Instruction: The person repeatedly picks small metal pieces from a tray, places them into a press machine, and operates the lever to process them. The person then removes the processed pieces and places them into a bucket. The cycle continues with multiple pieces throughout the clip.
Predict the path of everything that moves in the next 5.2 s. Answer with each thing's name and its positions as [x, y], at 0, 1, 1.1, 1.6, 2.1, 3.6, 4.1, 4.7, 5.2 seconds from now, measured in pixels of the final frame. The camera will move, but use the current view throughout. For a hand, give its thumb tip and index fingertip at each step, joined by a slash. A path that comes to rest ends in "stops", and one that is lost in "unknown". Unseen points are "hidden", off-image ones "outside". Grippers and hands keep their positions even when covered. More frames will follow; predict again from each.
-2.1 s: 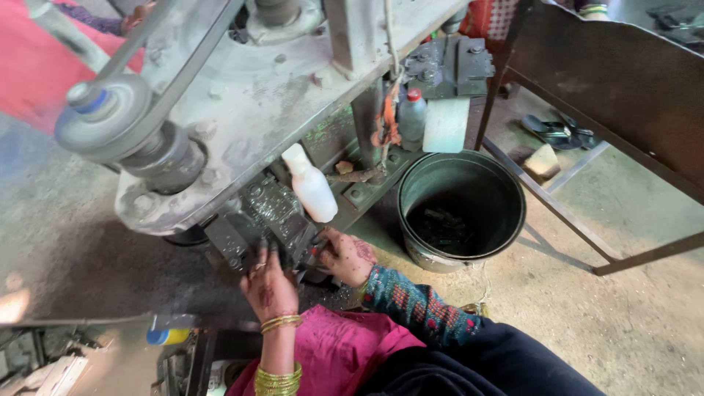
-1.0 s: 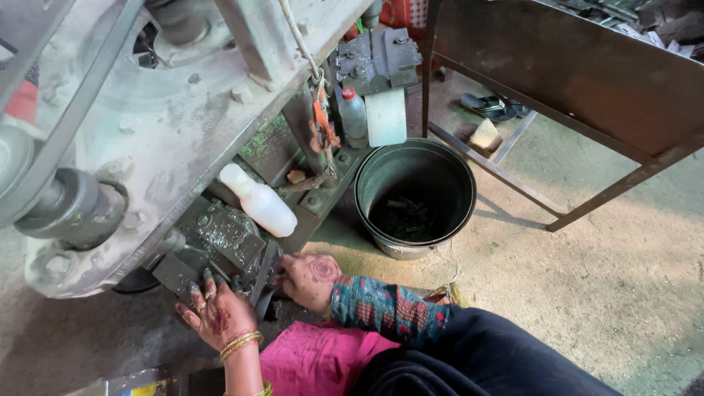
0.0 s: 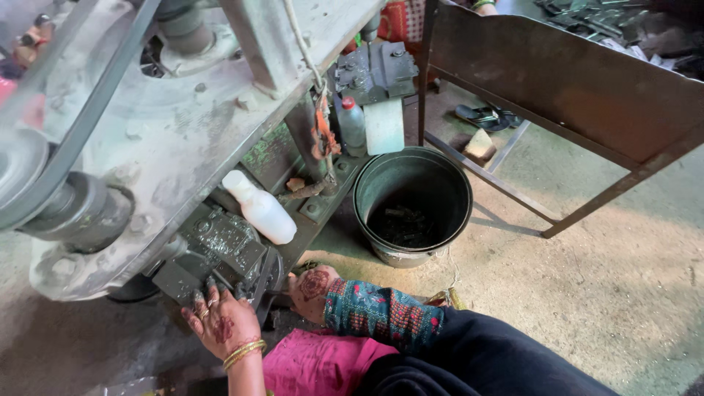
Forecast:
bent metal press lever: [277, 295] [283, 291] [288, 292] [315, 294] [305, 288] [287, 306] [304, 294] [298, 296] [296, 294]
small bunch of steel hinges: [220, 284] [205, 277] [208, 278] [208, 268] [214, 268] [192, 282] [188, 266] [189, 271] [183, 270]
left hand: [241, 298]/[224, 286] [217, 285]/[208, 276] [219, 282]/[208, 273] [215, 279]/[207, 272] [237, 284]/[216, 267] [204, 294]/[200, 288] [215, 284]/[198, 270] [210, 289]/[191, 272] [202, 284]/[194, 276]
right hand: [299, 310]/[299, 276] [307, 308]/[311, 284] [307, 308]/[312, 282] [326, 304]/[337, 292] [331, 292]/[335, 291] [297, 314]/[302, 294] [326, 306]/[335, 295] [318, 310]/[332, 301] [310, 307]/[324, 292]

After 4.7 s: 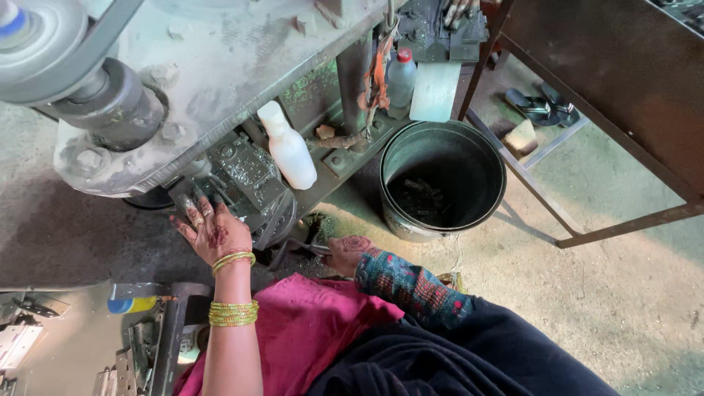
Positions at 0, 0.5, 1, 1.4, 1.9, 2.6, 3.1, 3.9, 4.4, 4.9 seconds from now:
bent metal press lever: [308, 246] [308, 243] [313, 247] [314, 249] [313, 251] [311, 247] [313, 250] [279, 258] stops
small bunch of steel hinges: [211, 196] [206, 194] [206, 187] [204, 188] [200, 187] [202, 186] [194, 178] hidden hidden hidden
left hand: [228, 218]/[213, 197] [221, 212]/[215, 203] [221, 207]/[214, 198] [218, 207]/[211, 198] [219, 205]/[211, 195] [221, 207]/[212, 198] [210, 198]/[201, 190] [172, 336]/[150, 325] unknown
right hand: [325, 263]/[339, 259] [320, 258]/[335, 248] [324, 260]/[340, 252] [327, 261]/[343, 253] [326, 261]/[340, 251] [328, 261]/[342, 253] [329, 260]/[341, 252] [291, 248]/[296, 227] stops

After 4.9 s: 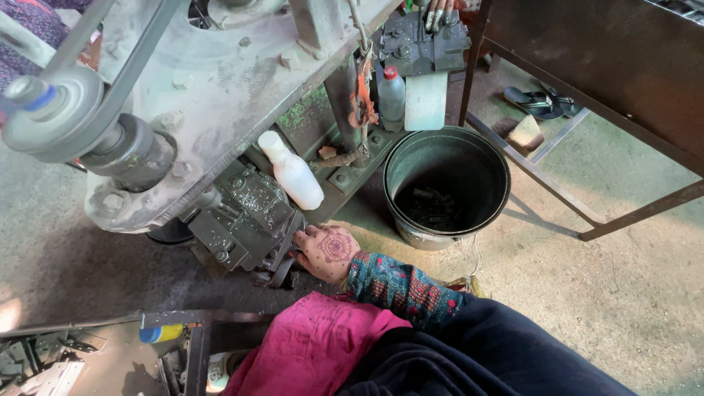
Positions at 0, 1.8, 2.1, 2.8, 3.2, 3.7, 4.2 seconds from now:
bent metal press lever: [284, 267] [307, 261] [309, 263] [305, 270] stops
small bunch of steel hinges: hidden [243, 236] [251, 234] [260, 245] [250, 248] stops
right hand: [297, 258]/[298, 239] [304, 249]/[312, 235] [308, 253]/[313, 242] [315, 277]/[324, 259] [317, 286]/[317, 252] stops

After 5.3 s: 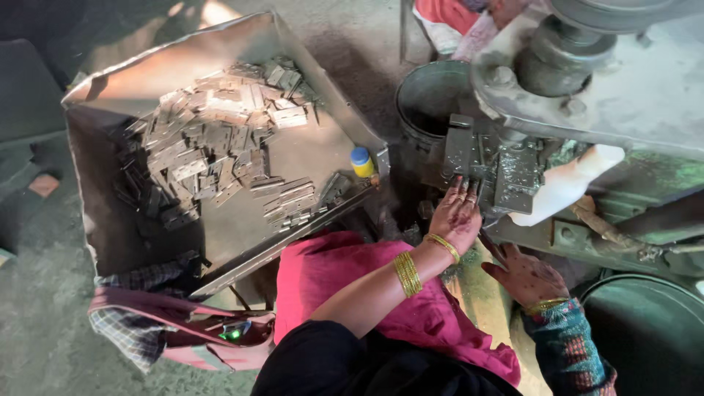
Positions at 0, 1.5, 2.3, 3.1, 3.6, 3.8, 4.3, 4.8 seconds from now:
bent metal press lever: [491, 247] [499, 249] [484, 241] [489, 246] [478, 274] [483, 270] [477, 279] [467, 274]
small bunch of steel hinges: [475, 185] [483, 194] [472, 187] [476, 172] [471, 164] [475, 160] [477, 154] [470, 154]
left hand: [469, 208]/[474, 187] [473, 214]/[477, 193] [465, 209]/[469, 193] [474, 193]/[473, 177] [472, 188]/[470, 176] [473, 187]/[472, 178] [476, 176]/[473, 165] [465, 175]/[467, 163]
right hand: [480, 267]/[487, 236] [489, 264]/[501, 247] [477, 261]/[502, 244] [481, 265]/[502, 254] [478, 293]/[493, 301] [478, 292]/[491, 295] [479, 294]/[496, 297] [471, 294]/[486, 301]

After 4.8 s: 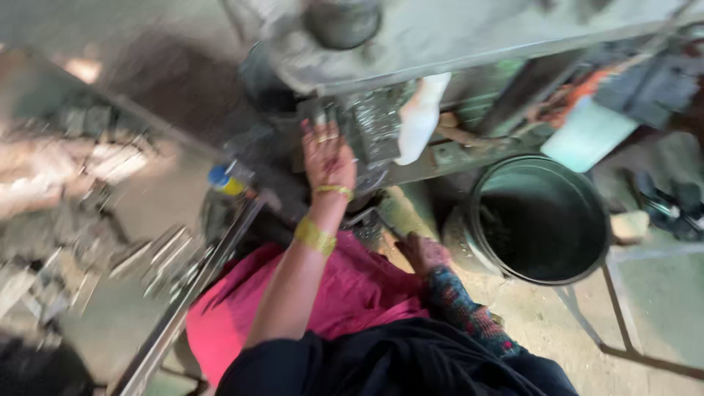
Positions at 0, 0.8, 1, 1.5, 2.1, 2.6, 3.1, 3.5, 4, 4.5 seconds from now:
bent metal press lever: [387, 225] [386, 196] [395, 200] [391, 196] [386, 201] [390, 204] [397, 218] [405, 220] [389, 202] [390, 202]
small bunch of steel hinges: [333, 119] [359, 182] [369, 196] [372, 196] [353, 150] [340, 122] [334, 108] [344, 95] [371, 173] [363, 145]
left hand: [339, 141]/[336, 128] [349, 192]/[348, 175] [366, 203]/[365, 185] [373, 210]/[376, 187] [354, 177]/[349, 154] [348, 139]/[341, 124] [343, 134]/[339, 125] [346, 119]/[341, 110] [362, 177]/[365, 167] [360, 169]/[367, 147]
right hand: [397, 242]/[412, 240] [394, 209]/[407, 179] [401, 215]/[400, 187] [398, 210]/[400, 194] [395, 206]/[405, 188] [399, 218]/[407, 201] [400, 236]/[415, 235] [404, 238]/[417, 238] [401, 197]/[410, 184] [400, 198]/[407, 188]

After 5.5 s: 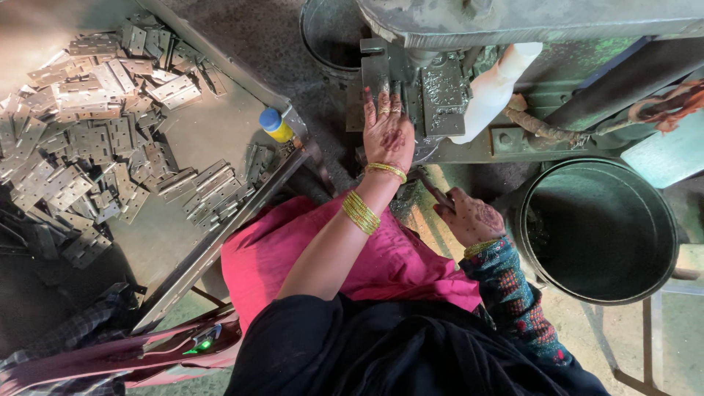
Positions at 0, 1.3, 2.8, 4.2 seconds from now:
bent metal press lever: [435, 192] [430, 214] [430, 169] [428, 168]
small bunch of steel hinges: [398, 93] [385, 86] hidden hidden
stack of steel hinges: [223, 210] [223, 210] [162, 161] [200, 202]
left hand: [403, 119]/[397, 101] [394, 129]/[390, 103] [241, 203]/[217, 182] [222, 207]/[206, 193]
right hand: [437, 209]/[454, 202] [433, 227]/[446, 227] [455, 161]/[463, 166] [444, 163]/[455, 153]

